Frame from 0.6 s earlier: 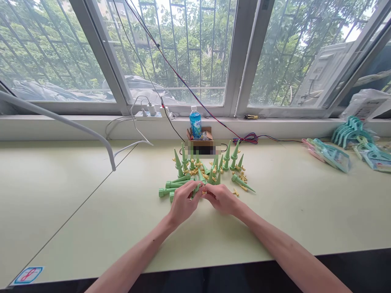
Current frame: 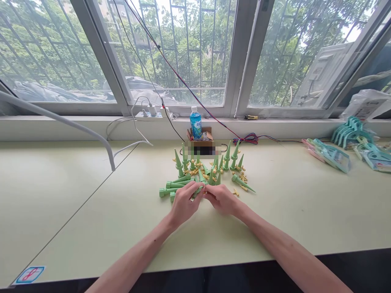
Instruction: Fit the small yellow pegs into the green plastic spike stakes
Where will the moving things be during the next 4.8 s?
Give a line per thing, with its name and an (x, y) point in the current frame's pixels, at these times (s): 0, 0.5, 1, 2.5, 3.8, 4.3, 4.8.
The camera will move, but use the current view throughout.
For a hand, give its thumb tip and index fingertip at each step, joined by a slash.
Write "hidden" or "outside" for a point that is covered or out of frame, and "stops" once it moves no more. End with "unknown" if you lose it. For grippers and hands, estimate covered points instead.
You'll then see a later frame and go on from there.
green plastic spike stake: (197, 191) (198, 191) (198, 191) (197, 186) (197, 186) (198, 185) (206, 193)
small yellow peg: (205, 191) (206, 191) (206, 191) (205, 191) (206, 188) (206, 182) hidden
left hand: (202, 189)/(206, 190) (203, 190)/(206, 190) (204, 191)/(207, 188) (203, 188)/(201, 191) (203, 187)/(202, 191) (204, 186)/(205, 184) (210, 196)/(207, 185)
right hand: (204, 193)/(206, 199) (204, 193)/(207, 200) (206, 193)/(208, 198) (204, 192)/(207, 198) (204, 190)/(204, 191) (211, 183)/(208, 181) (207, 190)/(206, 190)

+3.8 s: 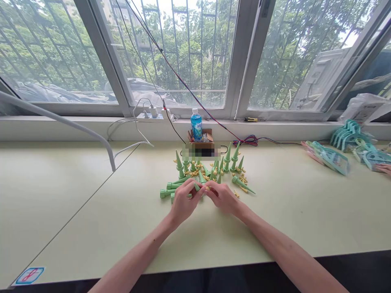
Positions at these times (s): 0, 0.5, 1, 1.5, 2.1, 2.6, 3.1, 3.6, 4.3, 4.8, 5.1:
green plastic spike stake: (197, 187) (199, 187) (206, 194) (213, 194) (214, 194) (215, 195) (217, 193) (217, 193) (220, 189) (228, 185) (228, 183)
left hand: (203, 188)/(203, 192) (204, 187)/(205, 186) (210, 198)/(208, 186) (210, 199)/(209, 202) (213, 206)/(210, 213) (213, 206)/(211, 212) (209, 196)/(207, 204) (202, 185)/(201, 187) (220, 191)/(213, 196) (229, 182)/(228, 186) (226, 177)/(228, 179)
right hand: (205, 191)/(204, 192) (211, 184)/(208, 182) (207, 191)/(206, 191) (215, 184)/(218, 190) (215, 182)/(218, 188) (216, 182)/(218, 189) (219, 184)/(220, 192) (194, 215)/(195, 217) (186, 223)/(200, 222) (187, 222)/(185, 214) (189, 219)/(187, 214)

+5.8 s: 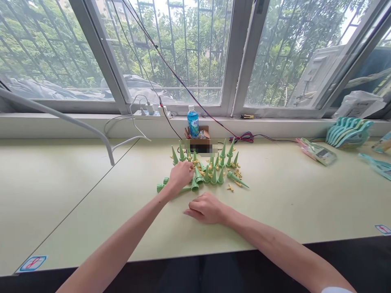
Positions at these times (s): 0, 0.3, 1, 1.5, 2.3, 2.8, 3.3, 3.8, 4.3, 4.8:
green plastic spike stake: (194, 183) (194, 183) (194, 183) (194, 183) (194, 183) (195, 181) (194, 182) (194, 182) (195, 174) (195, 170)
small yellow peg: hidden hidden hidden (193, 174) (202, 175) stops
left hand: (192, 169)/(193, 172) (192, 169)/(195, 171) (192, 167)/(194, 172) (194, 174)/(194, 177) (195, 176)/(193, 184) (199, 186)/(191, 192) (199, 185)/(190, 192) (199, 186)/(189, 194) (198, 179)/(194, 186) (193, 172)/(198, 176)
right hand: (185, 212)/(198, 215) (186, 210)/(199, 214) (188, 206)/(201, 211) (199, 187)/(200, 190) (203, 181)/(203, 184) stops

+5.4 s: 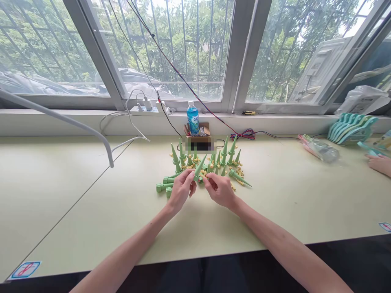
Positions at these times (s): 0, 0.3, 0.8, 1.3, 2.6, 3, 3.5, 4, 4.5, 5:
green plastic spike stake: (199, 169) (200, 168) (199, 170) (199, 173) (197, 169) (198, 169) (199, 175) (202, 174) (200, 182) (200, 179)
left hand: (196, 172)/(199, 175) (197, 173)/(199, 174) (202, 178)/(202, 176) (202, 180)/(206, 176) (201, 176)/(200, 178) (201, 178)/(201, 180) (203, 180)/(204, 179) (200, 174)/(199, 175) (200, 174)/(201, 187) (207, 186)/(202, 184)
right hand: (204, 179)/(204, 183) (206, 179)/(205, 182) (209, 176)/(208, 180) (209, 176)/(209, 181) (206, 177)/(208, 182) (206, 178)/(206, 185) (207, 177)/(210, 186) (211, 174)/(209, 180) (208, 176)/(207, 183) (208, 177)/(213, 186)

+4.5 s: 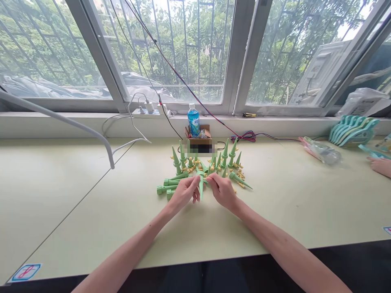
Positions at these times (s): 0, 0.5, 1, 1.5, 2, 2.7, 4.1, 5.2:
green plastic spike stake: (201, 184) (201, 182) (200, 180) (200, 181) (199, 181) (198, 176) (202, 177) (203, 186)
left hand: (200, 176)/(202, 189) (208, 188)/(203, 186) (207, 186)/(203, 185) (204, 184)/(204, 181) (199, 183)/(197, 175) (201, 178)/(198, 190) (204, 182)/(200, 177) (205, 183)/(203, 188)

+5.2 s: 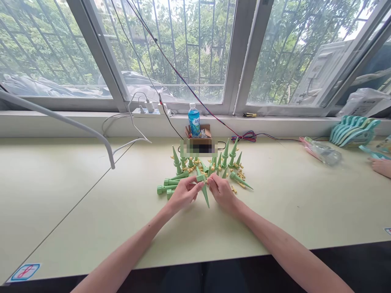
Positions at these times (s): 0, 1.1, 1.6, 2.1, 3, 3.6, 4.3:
green plastic spike stake: (203, 186) (201, 184) (199, 178) (198, 173) (202, 176) (202, 184) (202, 183)
left hand: (205, 183)/(203, 188) (203, 185)/(208, 181) (198, 179)/(198, 172) (201, 178)/(200, 187) (204, 181)/(203, 174) (201, 177)/(200, 189) (207, 189)/(206, 182)
right hand: (209, 179)/(212, 188) (209, 180)/(212, 189) (209, 180)/(205, 183) (207, 181)/(204, 184) (210, 178)/(209, 184) (209, 179)/(206, 183) (210, 179)/(215, 189)

